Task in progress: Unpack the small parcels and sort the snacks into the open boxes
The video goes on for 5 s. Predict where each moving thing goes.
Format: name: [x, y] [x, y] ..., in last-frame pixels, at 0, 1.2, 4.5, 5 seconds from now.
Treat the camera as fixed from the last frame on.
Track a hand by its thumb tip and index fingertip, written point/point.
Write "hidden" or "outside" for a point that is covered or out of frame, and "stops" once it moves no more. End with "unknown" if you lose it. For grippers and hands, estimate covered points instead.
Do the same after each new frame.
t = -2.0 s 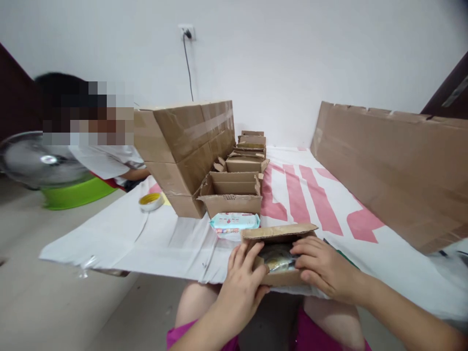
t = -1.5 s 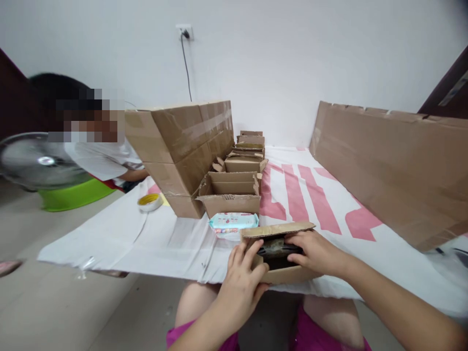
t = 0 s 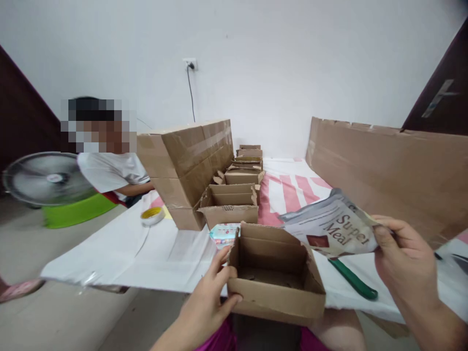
small open cardboard box: [276, 276] [242, 261] [238, 252] [243, 234]
Super Meal snack pouch: [333, 227] [318, 278] [264, 287] [260, 261]
left hand: [231, 289]/[235, 281] [211, 286]/[224, 270] unknown
right hand: [374, 227]/[370, 225] [326, 290]/[326, 266] [282, 289]/[276, 265] [272, 264]/[274, 246]

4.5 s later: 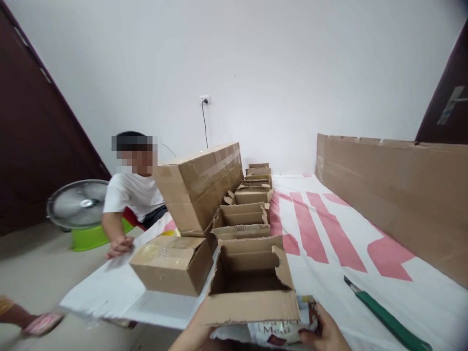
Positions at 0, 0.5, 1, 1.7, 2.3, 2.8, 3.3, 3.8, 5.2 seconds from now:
small open cardboard box: [251, 283] [255, 261] [243, 257] [240, 257] [244, 246] [248, 227] stops
Super Meal snack pouch: [282, 330] [276, 294] [254, 287] [249, 292] [249, 271] [250, 246] stops
small taped cardboard parcel: [173, 263] [173, 263] [173, 263] [173, 263] [173, 263] [173, 263] [173, 263] hidden [278, 288]
right hand: [304, 334]/[294, 300] [289, 298]/[290, 276] unknown

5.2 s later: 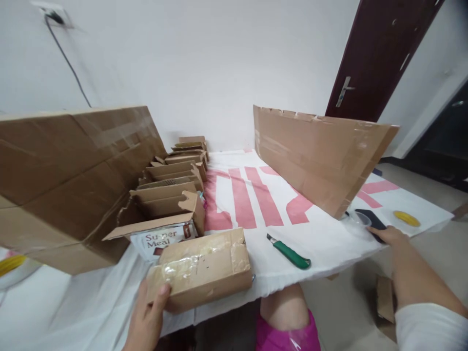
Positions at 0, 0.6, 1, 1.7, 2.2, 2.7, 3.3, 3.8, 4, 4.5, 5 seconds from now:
small taped cardboard parcel: [201, 270] [200, 269] [203, 268] [203, 271] [213, 269] [216, 268] [214, 268] [213, 272] [212, 273] [211, 271] [216, 269]
green utility knife: [290, 253] [290, 253] [290, 253] [290, 253] [290, 253] [284, 248] [205, 244] [177, 258] [180, 260] [195, 257] [235, 242]

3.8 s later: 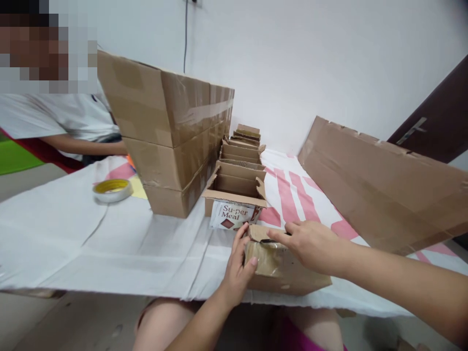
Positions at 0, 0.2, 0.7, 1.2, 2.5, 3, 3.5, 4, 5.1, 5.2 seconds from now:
green utility knife: [276, 240] [278, 242] [291, 245] [329, 247] [340, 257] hidden hidden hidden [348, 285] hidden
left hand: [256, 257]/[258, 236] [256, 257]/[258, 236] [256, 256]/[257, 238] [256, 257]/[257, 238] [256, 260]/[257, 237] [252, 264]/[257, 240] [251, 259]/[258, 249] [259, 266]/[261, 249] [253, 264]/[250, 240] [253, 264]/[249, 237]
right hand: [294, 244]/[271, 234] [297, 247]/[275, 239] [305, 253]/[286, 244] [348, 252]/[320, 241] [349, 260]/[333, 248] [329, 271]/[321, 265] [318, 261]/[310, 256] [280, 257]/[277, 258] [303, 225]/[300, 225] [301, 238]/[297, 237]

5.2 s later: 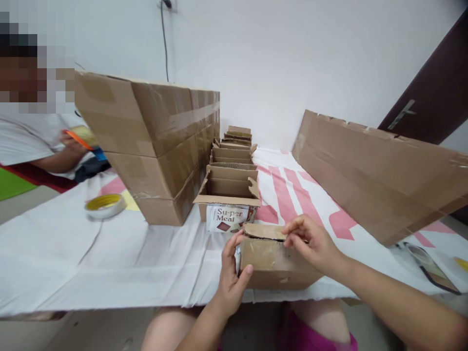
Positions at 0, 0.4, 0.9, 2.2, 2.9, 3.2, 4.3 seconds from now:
left hand: [248, 264]/[242, 238] [250, 262]/[254, 250] [250, 263]/[254, 250] [251, 265]/[254, 251] [251, 264]/[254, 251] [251, 264]/[254, 250] [254, 264]/[258, 251]
right hand: [293, 233]/[288, 232] [295, 240]/[288, 246] [287, 237]/[284, 238] [270, 237]/[265, 238] [269, 236]/[266, 239] [270, 235]/[265, 234] [297, 248]/[295, 255]

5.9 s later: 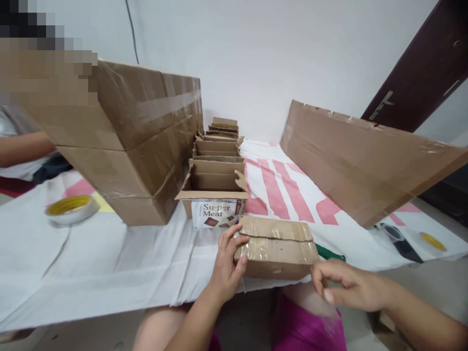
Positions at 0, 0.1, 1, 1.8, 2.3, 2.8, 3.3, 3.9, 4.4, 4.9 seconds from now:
left hand: [244, 254]/[248, 240] [244, 253]/[248, 240] [243, 252]/[240, 238] [243, 251]/[242, 236] [231, 260]/[241, 264] [249, 268]/[237, 225] [250, 277]/[237, 224] [251, 274]/[227, 222] [251, 273]/[244, 232] [249, 266]/[246, 239]
right hand: [321, 299]/[320, 298] [326, 329]/[324, 318] unknown

